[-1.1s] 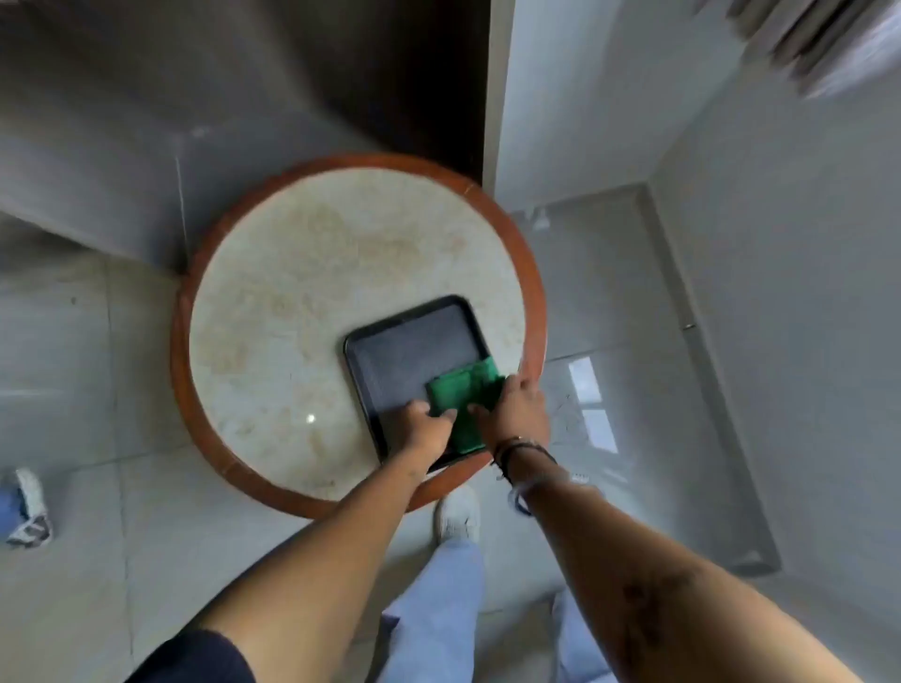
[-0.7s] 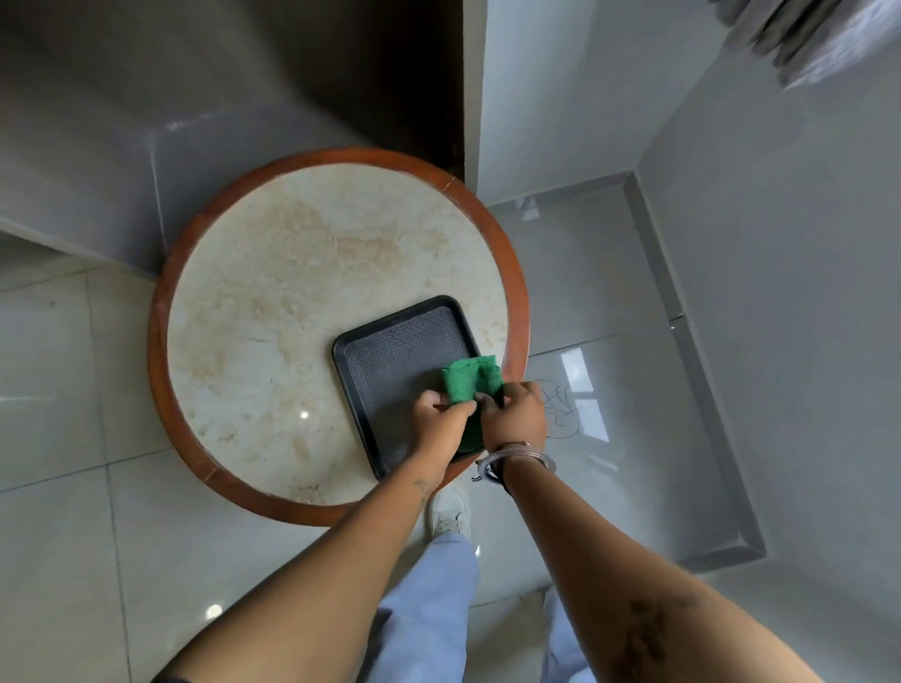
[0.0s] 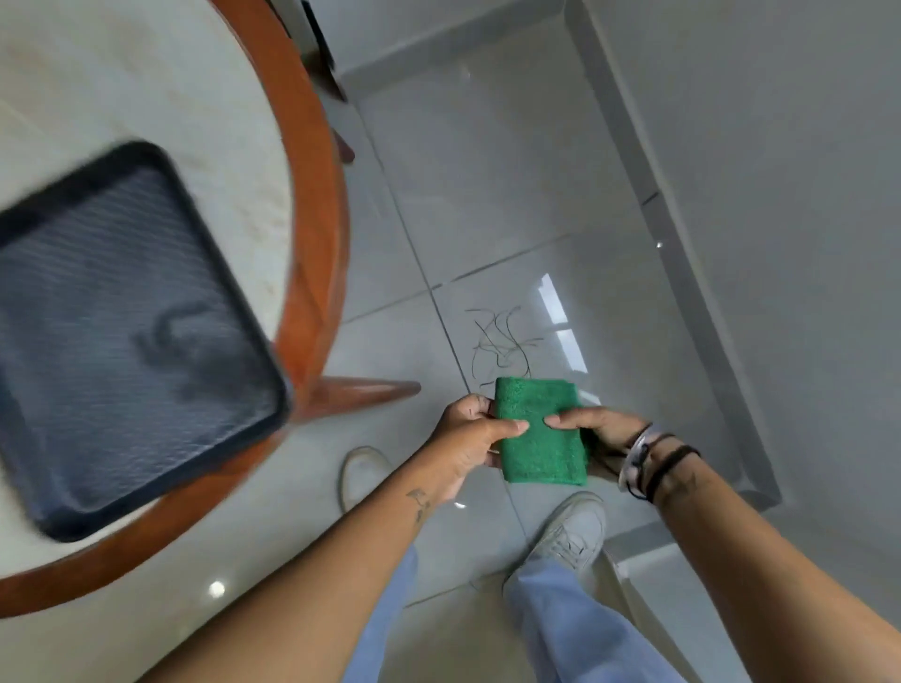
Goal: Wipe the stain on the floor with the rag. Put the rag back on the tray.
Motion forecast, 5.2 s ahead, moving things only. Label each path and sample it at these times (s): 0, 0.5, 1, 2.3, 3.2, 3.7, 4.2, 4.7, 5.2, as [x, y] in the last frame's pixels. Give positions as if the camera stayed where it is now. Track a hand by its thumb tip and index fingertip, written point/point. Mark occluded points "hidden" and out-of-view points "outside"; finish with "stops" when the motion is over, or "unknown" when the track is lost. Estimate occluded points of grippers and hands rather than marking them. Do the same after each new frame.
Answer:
green folded rag: [541, 430] [520, 373] [496, 395] [535, 417] [486, 312] [498, 410] [542, 353] [531, 439] [307, 446]
left hand: [523, 421]/[509, 415] [454, 408]/[433, 336] [457, 410]/[431, 333] [461, 410]/[431, 332] [462, 409]/[432, 334] [460, 413]/[434, 337] [456, 413]/[446, 345] [498, 412]/[450, 395] [215, 420]/[252, 394]
right hand: [541, 426]/[530, 412] [501, 417]/[515, 384] [492, 444]/[497, 403] [546, 454]/[534, 418] [477, 345]/[481, 316] [508, 443]/[500, 416] [537, 393]/[541, 366] [531, 434]/[536, 438] [283, 457]/[285, 400]

